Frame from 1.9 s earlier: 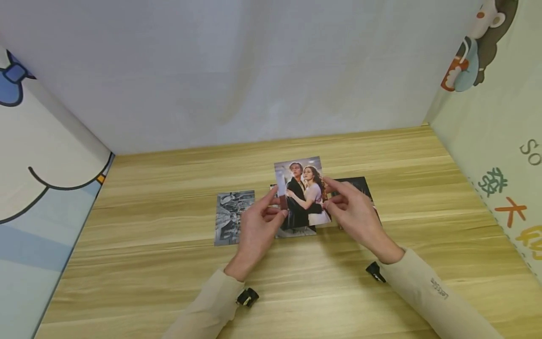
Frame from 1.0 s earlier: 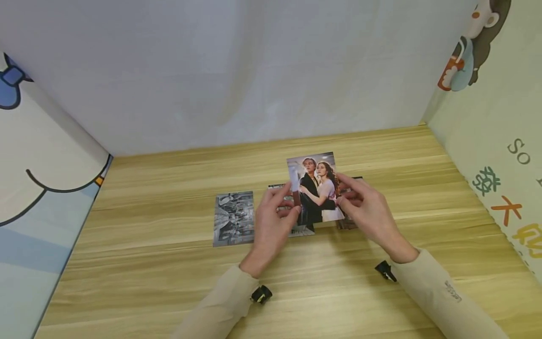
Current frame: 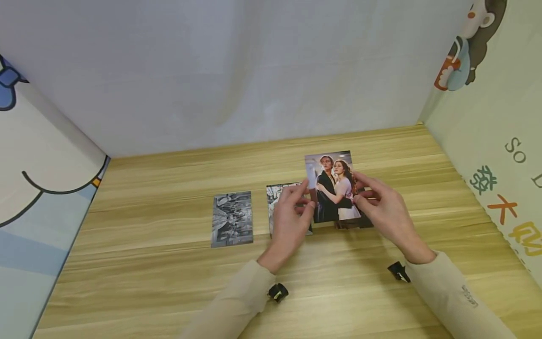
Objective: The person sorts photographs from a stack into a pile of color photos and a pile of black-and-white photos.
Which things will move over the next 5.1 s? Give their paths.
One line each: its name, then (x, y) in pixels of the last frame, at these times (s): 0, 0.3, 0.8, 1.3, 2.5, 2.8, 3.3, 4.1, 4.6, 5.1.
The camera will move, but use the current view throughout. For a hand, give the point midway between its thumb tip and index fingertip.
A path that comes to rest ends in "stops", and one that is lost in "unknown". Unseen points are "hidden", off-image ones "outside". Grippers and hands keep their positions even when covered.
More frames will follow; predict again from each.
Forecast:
color photo of an embracing couple: (333, 186) (336, 186) (344, 187) (352, 188) (361, 193) (360, 194) (357, 195) (353, 198) stops
left hand: (304, 189) (309, 190) (316, 190) (323, 190) (332, 194) (331, 195) (327, 197) (325, 201) stops
right hand: (346, 184) (350, 184) (358, 184) (363, 183) (372, 189) (370, 189) (367, 190) (361, 191) stops

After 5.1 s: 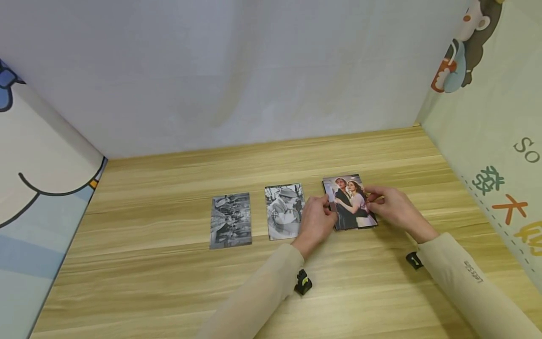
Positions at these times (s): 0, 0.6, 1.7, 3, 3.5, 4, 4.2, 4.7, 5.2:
left hand: (324, 203) (325, 212) (324, 209) (314, 190) (299, 190) (284, 195) (279, 198) (271, 197) (278, 209)
right hand: (357, 196) (356, 197) (357, 197) (355, 181) (343, 183) (329, 189) (324, 191) (306, 190) (306, 200)

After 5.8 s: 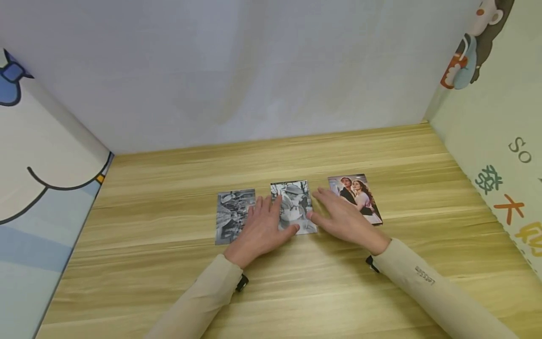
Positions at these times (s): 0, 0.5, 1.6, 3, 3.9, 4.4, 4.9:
black-and-white photo of a man in a hat: (293, 207) (293, 207) (293, 207) (294, 195) (280, 186) (271, 192) (257, 193)
left hand: (284, 206) (285, 207) (286, 206) (268, 191) (252, 183) (244, 191) (233, 195)
right hand: (305, 201) (302, 203) (300, 204) (308, 189) (295, 180) (287, 185) (275, 186)

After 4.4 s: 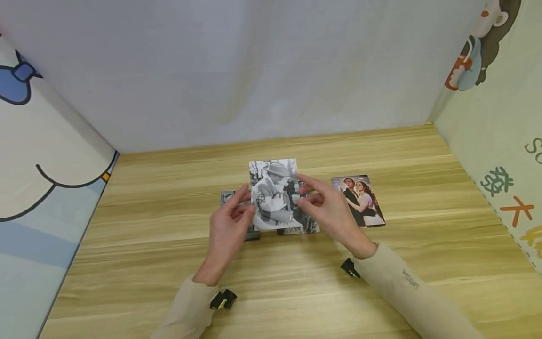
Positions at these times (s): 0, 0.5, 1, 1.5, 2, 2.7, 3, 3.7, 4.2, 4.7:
black-and-white photo of a man in a hat: (276, 195) (262, 196) (252, 198) (243, 200) (239, 203) (236, 204) (237, 206) (237, 210) stops
left hand: (249, 195) (237, 198) (228, 199) (221, 200) (216, 202) (216, 201) (216, 204) (217, 208) (219, 211) (220, 213)
right hand: (292, 188) (280, 189) (269, 191) (262, 193) (255, 194) (253, 196) (253, 198) (252, 201) stops

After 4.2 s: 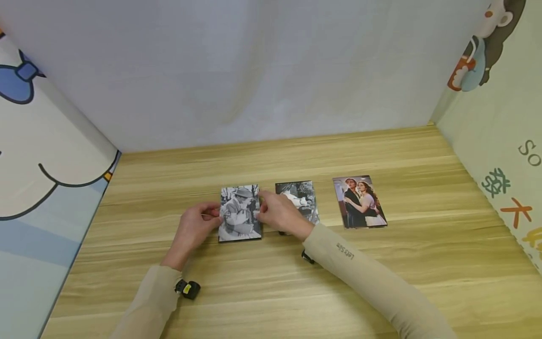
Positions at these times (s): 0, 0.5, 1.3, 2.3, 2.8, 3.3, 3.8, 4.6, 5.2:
left hand: (220, 210) (221, 212) (222, 213) (221, 205) (232, 204) (247, 203) (264, 202) (278, 204) (281, 205)
right hand: (255, 203) (255, 205) (257, 214) (259, 199) (267, 191) (281, 188) (290, 187) (305, 191) (305, 195)

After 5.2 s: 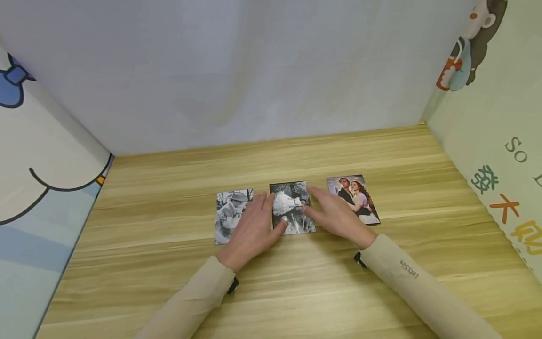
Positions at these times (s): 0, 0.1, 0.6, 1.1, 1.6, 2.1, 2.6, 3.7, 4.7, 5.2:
black-and-white photo of a figure in a white dress: (292, 207) (292, 207) (292, 207) (292, 207) (292, 206) (293, 203) (294, 203) (284, 197) (268, 197) (262, 198)
left hand: (276, 205) (277, 206) (279, 210) (280, 210) (278, 206) (274, 201) (271, 200) (262, 200) (244, 200) (239, 199)
right hand: (299, 195) (299, 196) (299, 199) (298, 201) (299, 197) (302, 194) (303, 193) (298, 189) (283, 189) (277, 190)

